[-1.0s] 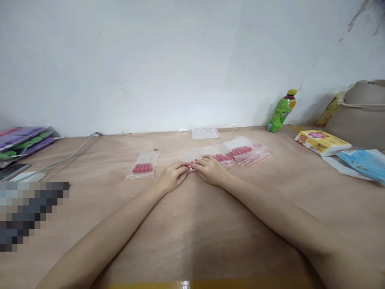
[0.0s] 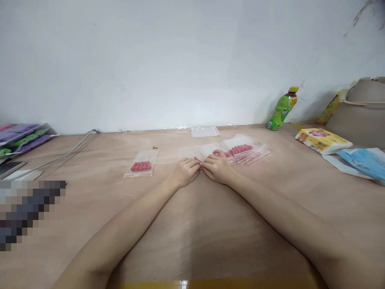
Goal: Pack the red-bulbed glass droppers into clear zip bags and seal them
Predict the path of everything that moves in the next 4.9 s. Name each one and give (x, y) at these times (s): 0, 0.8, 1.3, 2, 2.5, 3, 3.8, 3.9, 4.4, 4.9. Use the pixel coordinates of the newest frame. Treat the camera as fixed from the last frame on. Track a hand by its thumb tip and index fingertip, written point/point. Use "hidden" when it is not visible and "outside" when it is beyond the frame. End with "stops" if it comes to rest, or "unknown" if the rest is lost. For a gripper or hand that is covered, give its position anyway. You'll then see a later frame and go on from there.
clear zip bag of red droppers: (191, 157) (192, 157) (192, 157) (192, 159) (192, 160) (191, 159) (190, 160) (188, 160) (185, 155) (149, 158)
clear zip bag of red droppers: (216, 151) (216, 151) (216, 151) (216, 151) (216, 151) (216, 151) (216, 151) (216, 151) (214, 154) (193, 157)
left hand: (200, 167)/(201, 168) (196, 168)/(196, 168) (197, 169)/(198, 169) (189, 170)/(190, 171) (183, 172)/(184, 172) (186, 170)/(186, 172) (180, 172)/(180, 173) (180, 172)/(180, 170) (177, 155)/(179, 156) (145, 167)/(144, 165)
right hand: (203, 166)/(202, 167) (203, 166)/(201, 167) (201, 166)/(200, 167) (204, 165)/(203, 168) (205, 164)/(205, 166) (190, 168)/(189, 170) (203, 165)/(206, 167) (202, 168)/(207, 165) (220, 157)/(214, 155) (196, 165)/(189, 161)

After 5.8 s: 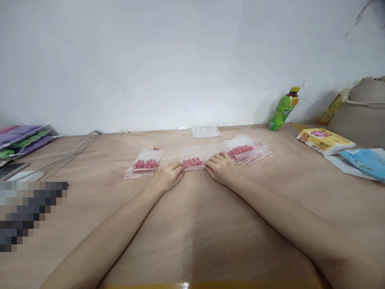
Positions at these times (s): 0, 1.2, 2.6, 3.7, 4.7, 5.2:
clear zip bag of red droppers: (192, 158) (192, 157) (154, 159) (150, 161) stops
clear zip bag of red droppers: (217, 153) (217, 153) (209, 158) (198, 158) (197, 159) (195, 160)
left hand: (184, 170)/(185, 170) (199, 167)/(198, 169) (147, 164)/(150, 162) (204, 170)/(203, 168) (186, 169)/(185, 172) (190, 168)/(194, 165)
right hand: (206, 164)/(206, 166) (204, 166)/(205, 168) (205, 172)/(201, 163) (212, 164)/(213, 166) (213, 164)/(213, 166) (210, 173)/(208, 165)

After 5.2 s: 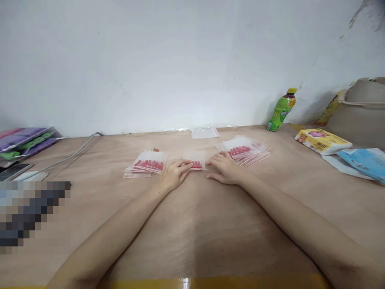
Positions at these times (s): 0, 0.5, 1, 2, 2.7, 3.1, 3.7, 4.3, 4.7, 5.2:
clear zip bag of red droppers: (194, 161) (159, 157) (156, 158) (156, 158) (156, 158) (156, 158) (156, 158) (156, 158) hidden hidden
clear zip bag of red droppers: (238, 147) (233, 150) (202, 158) (202, 159) (201, 158) (201, 158) (205, 161) (190, 149) (164, 159) (160, 160)
clear zip bag of red droppers: hidden hidden (237, 147) (237, 147) (237, 147) (237, 147) (237, 147) (233, 150) (216, 157) (204, 158)
left hand: (189, 168)/(193, 166) (153, 160)/(156, 158) (182, 176)/(184, 164) (197, 172)/(200, 168) (208, 169)/(210, 170) (210, 169)/(209, 172) (181, 174)/(182, 171) (187, 150)/(193, 147) (164, 164)/(171, 164) (187, 176)/(191, 166)
right hand: (209, 174)/(207, 166) (243, 150)/(236, 151) (202, 166)/(194, 164) (216, 168)/(215, 168) (215, 167)/(216, 170) (216, 167)/(216, 170) (221, 167)/(221, 169) (239, 160)/(229, 155) (221, 165)/(211, 163) (223, 168)/(215, 163)

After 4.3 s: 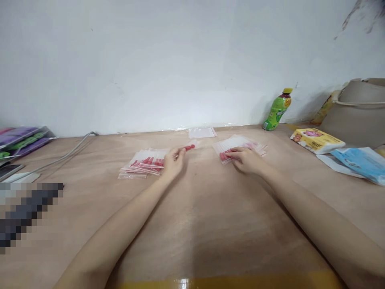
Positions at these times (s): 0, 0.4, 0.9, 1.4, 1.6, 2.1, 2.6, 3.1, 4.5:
clear zip bag of red droppers: (187, 149) (160, 159) (156, 160) (156, 160) (156, 160) (156, 160) (156, 160) (156, 160) hidden
clear zip bag of red droppers: (229, 150) (213, 157) (200, 158) (199, 158) (199, 158) (199, 159) (199, 157) (198, 161) (159, 160)
clear zip bag of red droppers: hidden (236, 148) (236, 148) (236, 148) (236, 148) (236, 148) (236, 148) (236, 148) (211, 158)
left hand: (184, 150)/(189, 147) (160, 164)/(168, 164) (183, 176)/(187, 166) (194, 171)/(196, 171) (193, 170)/(195, 171) (198, 170)/(199, 170) (209, 169)/(207, 173) (191, 171)/(189, 174) (155, 167)/(158, 169)
right hand: (236, 160)/(225, 154) (217, 164)/(208, 162) (219, 168)/(212, 163) (214, 165)/(213, 166) (214, 167)/(215, 168) (213, 167)/(213, 170) (214, 168)/(213, 171) (215, 168)/(213, 170) (205, 172)/(206, 162)

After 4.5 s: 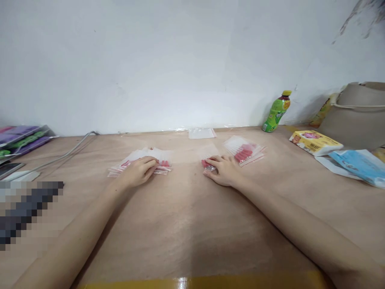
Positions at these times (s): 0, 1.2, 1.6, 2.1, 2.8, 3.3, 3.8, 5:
clear zip bag of red droppers: (211, 159) (202, 160) (202, 160) (200, 158) (199, 160) (199, 161) (185, 157) (173, 161)
clear zip bag of red droppers: (239, 149) (239, 149) (239, 149) (239, 149) (239, 149) (239, 149) (238, 148) (208, 158)
left hand: (155, 167)/(158, 169) (202, 176)/(207, 170) (204, 177)/(208, 167) (210, 169)/(208, 172) (191, 170)/(190, 172) (191, 170)/(189, 172) (178, 164)/(181, 161) (205, 176)/(212, 168)
right hand: (205, 173)/(205, 162) (219, 165)/(218, 168) (220, 166)/(222, 171) (214, 169)/(212, 170) (214, 168)/(214, 169) (214, 169)/(215, 171) (225, 161)/(231, 159) (223, 167)/(222, 169)

